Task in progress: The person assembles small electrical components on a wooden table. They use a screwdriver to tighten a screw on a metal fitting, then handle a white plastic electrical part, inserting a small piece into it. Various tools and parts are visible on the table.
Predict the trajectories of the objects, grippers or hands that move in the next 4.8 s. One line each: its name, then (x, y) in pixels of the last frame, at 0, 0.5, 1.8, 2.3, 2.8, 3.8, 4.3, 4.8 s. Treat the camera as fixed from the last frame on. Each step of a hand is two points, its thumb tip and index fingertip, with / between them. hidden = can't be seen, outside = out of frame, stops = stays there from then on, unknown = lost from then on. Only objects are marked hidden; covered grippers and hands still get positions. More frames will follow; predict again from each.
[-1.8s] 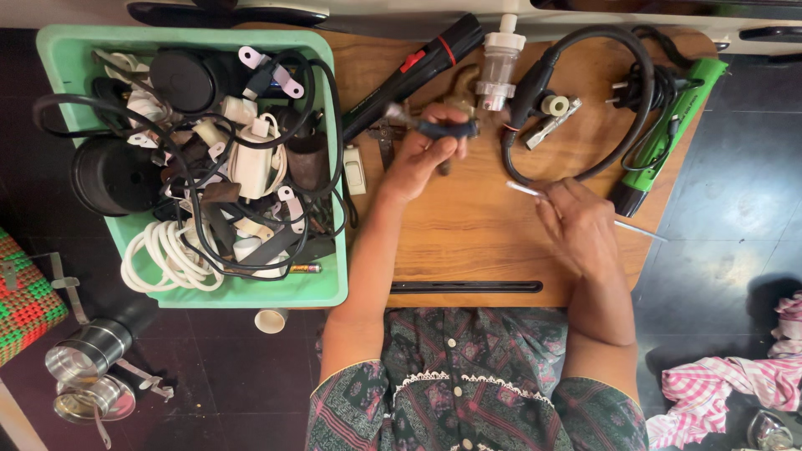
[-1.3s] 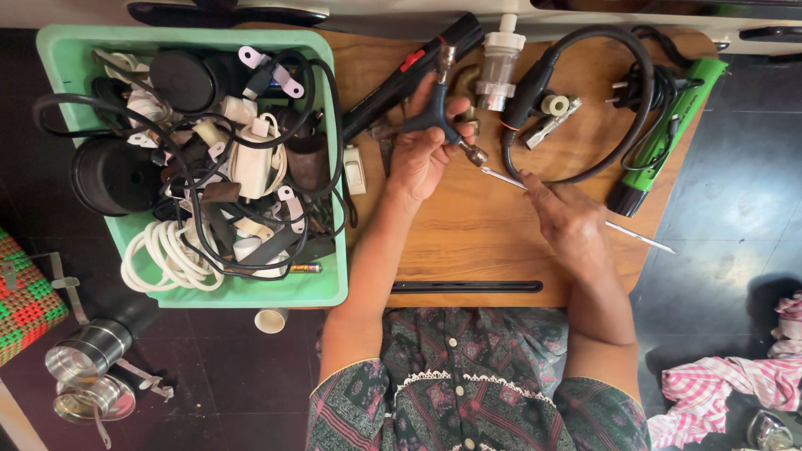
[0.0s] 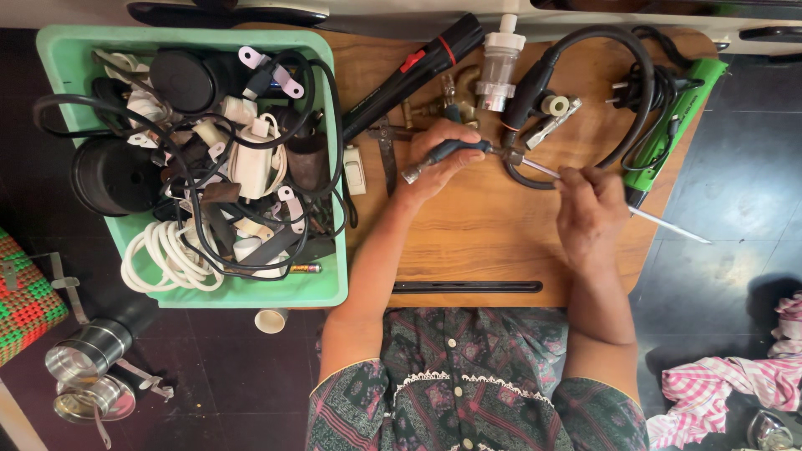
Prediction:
long thin metal rod: (614, 202) (617, 209) (598, 214) (590, 215) (606, 219) (608, 222) (607, 225) (606, 230)
right hand: (556, 180)/(565, 173) (547, 182)/(559, 178) (541, 181)/(553, 176) (536, 191)/(544, 178) (545, 191)/(546, 173) (543, 188)/(542, 169) stops

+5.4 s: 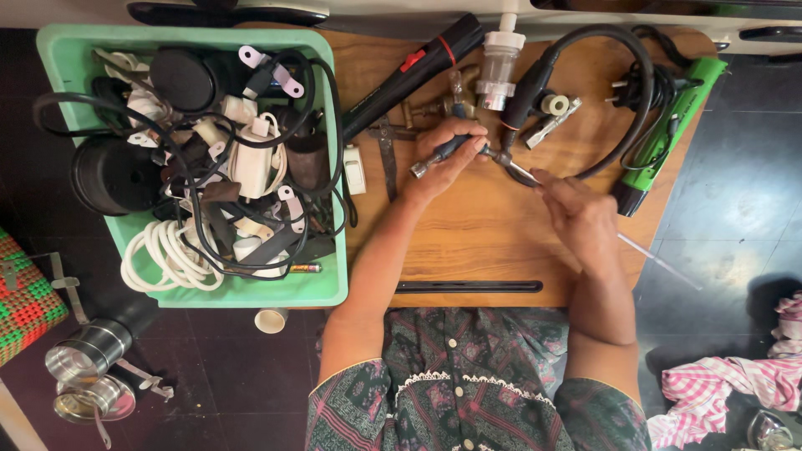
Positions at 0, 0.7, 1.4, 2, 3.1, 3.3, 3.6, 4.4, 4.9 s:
long thin metal rod: (605, 225) (606, 203) (606, 216) (597, 224) (599, 216) (603, 223) (591, 217) (531, 231) (563, 203)
left hand: (480, 142)/(482, 134) (479, 140)/(480, 131) (478, 141)/(481, 132) (479, 139)/(482, 130) (478, 137)/(480, 129) (478, 141)/(481, 131) (479, 141)/(480, 132) (460, 135)/(464, 122) (458, 144)/(459, 117)
right hand: (538, 188)/(538, 170) (540, 177)/(542, 160) (539, 183)/(541, 165) (535, 185)/(537, 169) (539, 184)/(542, 165) (538, 186)/(539, 169) (545, 189)/(547, 173) (463, 295)/(455, 293) (506, 231)/(484, 201)

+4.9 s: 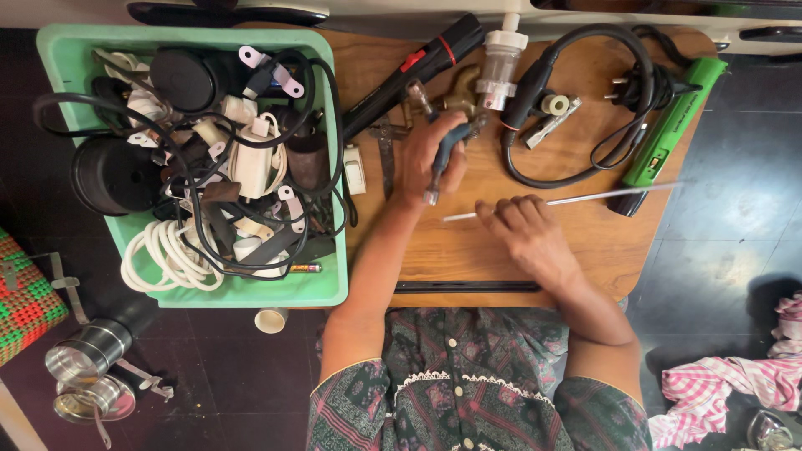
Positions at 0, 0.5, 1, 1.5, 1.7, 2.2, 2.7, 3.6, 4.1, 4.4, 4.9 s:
blue Y-shaped socket wrench: (447, 138) (444, 163) (438, 168) stops
long thin metal rod: (561, 202) (595, 176) (593, 172) stops
pale lilac plastic pipe clamp: (272, 71) (272, 71) (272, 71) (272, 71) (272, 71) (272, 71) (271, 74) (516, 177) (504, 175) stops
left hand: (456, 143)/(457, 117) (444, 201)/(461, 161) (426, 196)/(456, 154) (431, 183)/(435, 146) (429, 181)/(435, 150) (426, 198)/(430, 166) (259, 60)/(226, 34) (507, 203)/(521, 177) (495, 186)/(491, 171) (491, 187)/(489, 178) (418, 163)/(419, 141)
right hand: (505, 230)/(483, 201) (526, 185)/(502, 158) (510, 177)/(501, 154) (469, 214)/(479, 185) (455, 220)/(454, 205) (468, 201)/(472, 186) (476, 186)/(477, 178) (516, 179)/(522, 161) (499, 180)/(508, 166) (493, 186)/(501, 170) (511, 174)/(509, 165)

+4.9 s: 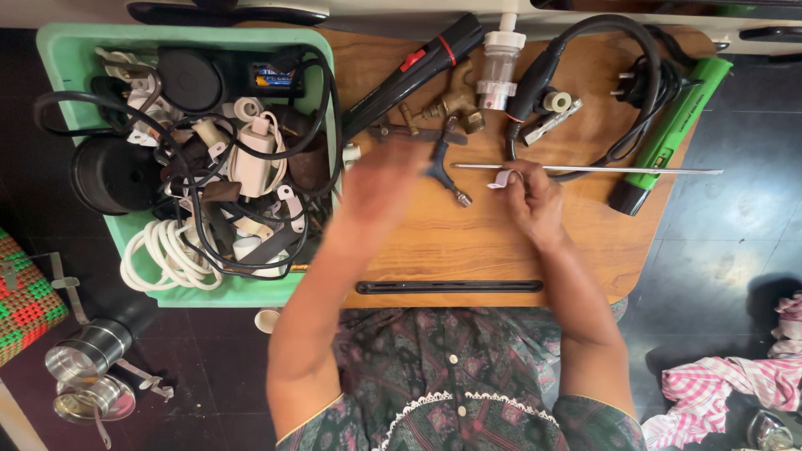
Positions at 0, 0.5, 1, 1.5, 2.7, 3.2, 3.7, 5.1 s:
pale lilac plastic pipe clamp: (503, 179) (505, 186) (505, 202) (505, 180) (476, 184) (460, 177) (450, 170) (425, 151)
pale lilac plastic pipe clamp: (292, 207) (288, 198) (367, 214) (499, 175) (474, 179) (458, 172) (447, 165) (428, 148)
cream plastic pipe clamp: (254, 228) (254, 228) (254, 228) (254, 228) (254, 228) (254, 228) (254, 228) (242, 216)
left hand: (418, 162)/(419, 139) (294, 213)/(297, 202) (362, 240)/(363, 239) (482, 184)/(490, 175) (485, 187)/(491, 165) (467, 169)/(472, 157) (456, 162)/(463, 151) (430, 146)/(435, 128)
right hand: (512, 174)/(510, 164) (515, 179)/(510, 172) (522, 189)/(519, 183) (513, 177)/(521, 177) (494, 198)/(497, 194) (504, 184)/(508, 183) (488, 189)/(483, 176) (250, 233)/(252, 219)

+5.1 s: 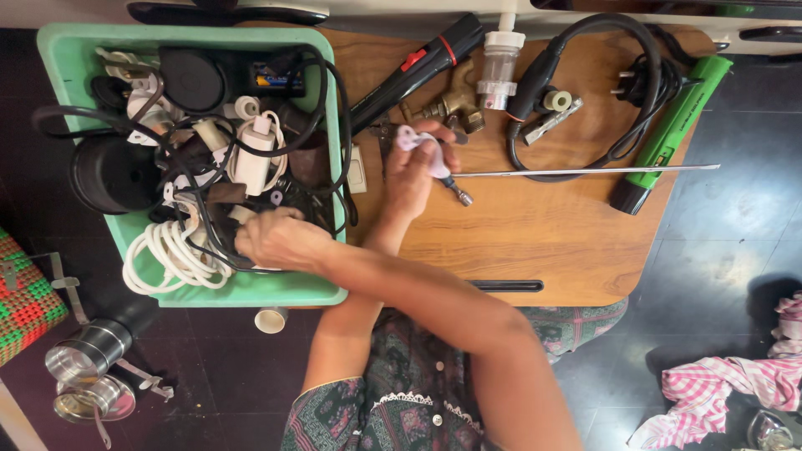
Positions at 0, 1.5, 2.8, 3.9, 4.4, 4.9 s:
cream plastic pipe clamp: (242, 215) (468, 140) (426, 143) (413, 131) (416, 128) (405, 122)
white plastic pipe clamp: (195, 182) (195, 182) (195, 182) (195, 182) (179, 182) (345, 164)
right hand: (250, 232)/(252, 219) (481, 160)/(493, 139) (439, 179)/(451, 161) (239, 218)/(223, 198) (210, 161)/(210, 142) (443, 180)/(435, 160)

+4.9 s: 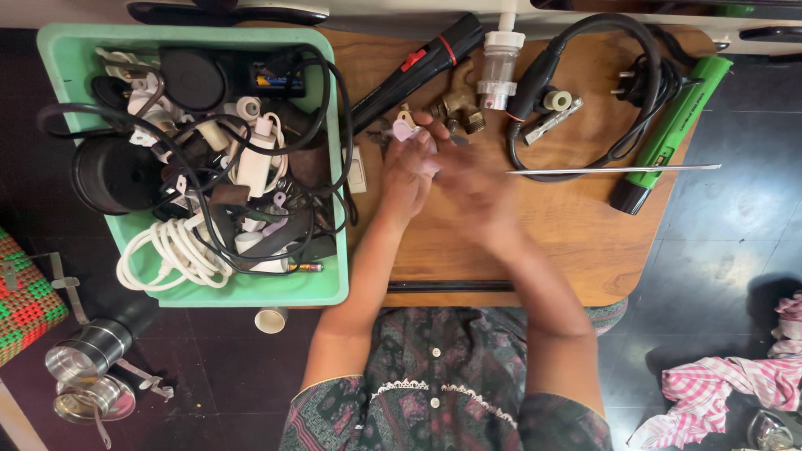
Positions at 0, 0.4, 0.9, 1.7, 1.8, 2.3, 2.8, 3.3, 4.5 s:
pale lilac plastic pipe clamp: (415, 144) (425, 153) (429, 161) (429, 173) (432, 175) (427, 166) (431, 168) (425, 161) (432, 154)
pale lilac plastic pipe clamp: (417, 142) (428, 151) (430, 158) (432, 169) (434, 171) (429, 163) (433, 164) (426, 158) (433, 151)
cream plastic pipe clamp: (407, 123) (419, 131) (429, 145) (434, 158) (435, 160) (424, 144) (430, 144) (415, 139) (425, 130)
white plastic pipe clamp: (346, 165) (472, 152) (463, 135) (461, 144) (452, 146) (444, 156) (444, 164) (430, 161) (436, 154)
left hand: (424, 136)/(428, 123) (432, 143)/(438, 135) (438, 154)/(447, 137) (445, 165)/(443, 153) (447, 168)/(446, 156) (437, 156)/(439, 121) (444, 159)/(444, 144) (437, 151)/(433, 143) (436, 146)/(442, 130)
right hand: (445, 181)/(437, 161) (487, 160)/(482, 158) (461, 156)/(465, 141) (465, 161)/(485, 136) (455, 167)/(477, 139) (448, 177)/(457, 149) (453, 176)/(469, 146) (456, 174)/(460, 156) (172, 218)/(170, 204)

